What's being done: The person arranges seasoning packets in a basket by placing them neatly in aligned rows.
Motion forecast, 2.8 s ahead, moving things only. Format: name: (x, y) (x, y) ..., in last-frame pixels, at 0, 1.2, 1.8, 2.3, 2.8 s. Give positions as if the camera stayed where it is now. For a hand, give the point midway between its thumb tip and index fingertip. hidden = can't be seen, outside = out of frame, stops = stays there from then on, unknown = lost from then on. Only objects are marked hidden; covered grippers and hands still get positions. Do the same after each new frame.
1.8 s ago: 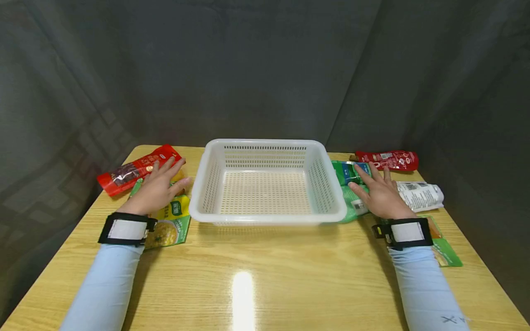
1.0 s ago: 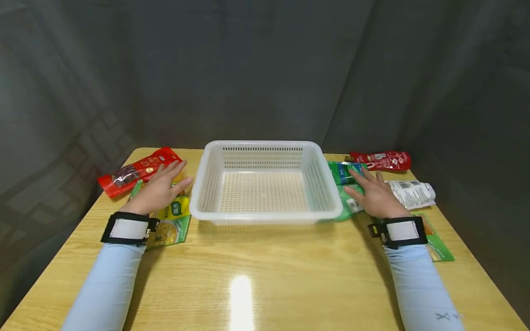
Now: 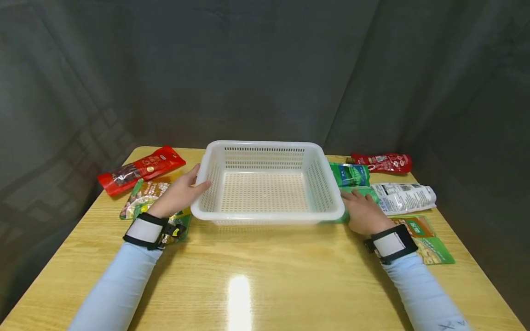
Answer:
light green seasoning pouch: (354, 199) (361, 200) (393, 185) (395, 155) (359, 140)
right hand: (348, 210) (364, 207) (400, 188) (395, 148) (359, 136)

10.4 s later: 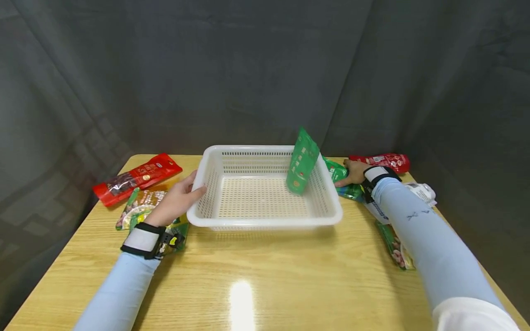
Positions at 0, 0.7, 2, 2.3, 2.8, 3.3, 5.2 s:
green and blue salt pouch: (340, 177) (350, 173) (367, 178) (367, 179) (371, 179) (396, 160) hidden
right hand: (344, 174) (360, 174) (372, 178) (373, 181) (381, 180) (399, 160) unknown

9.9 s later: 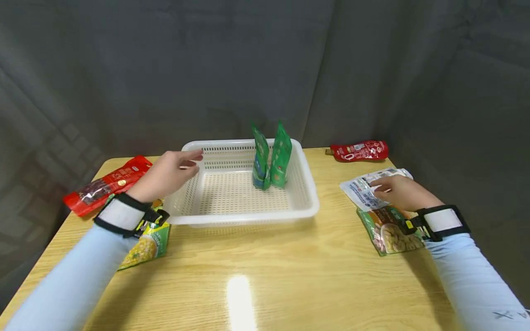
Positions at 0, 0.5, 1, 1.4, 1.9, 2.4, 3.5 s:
green and orange soup mix packet: (393, 229) (393, 229) (393, 229) (391, 231) (389, 229) (402, 207) (287, 153)
left hand: (202, 161) (177, 186) (178, 186) (178, 186) (179, 185) (178, 187) (175, 182)
right hand: (378, 191) (414, 217) (407, 215) (410, 222) (404, 224) (408, 197) (292, 146)

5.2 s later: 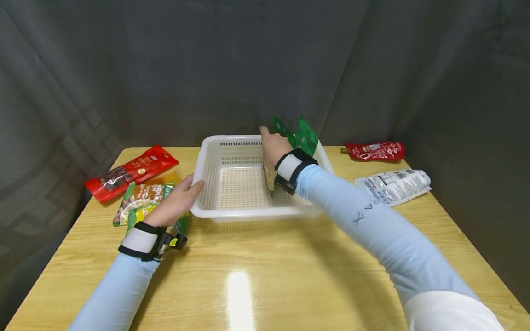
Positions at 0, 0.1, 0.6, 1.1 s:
right hand: (266, 137) (266, 140) (272, 150) (270, 147)

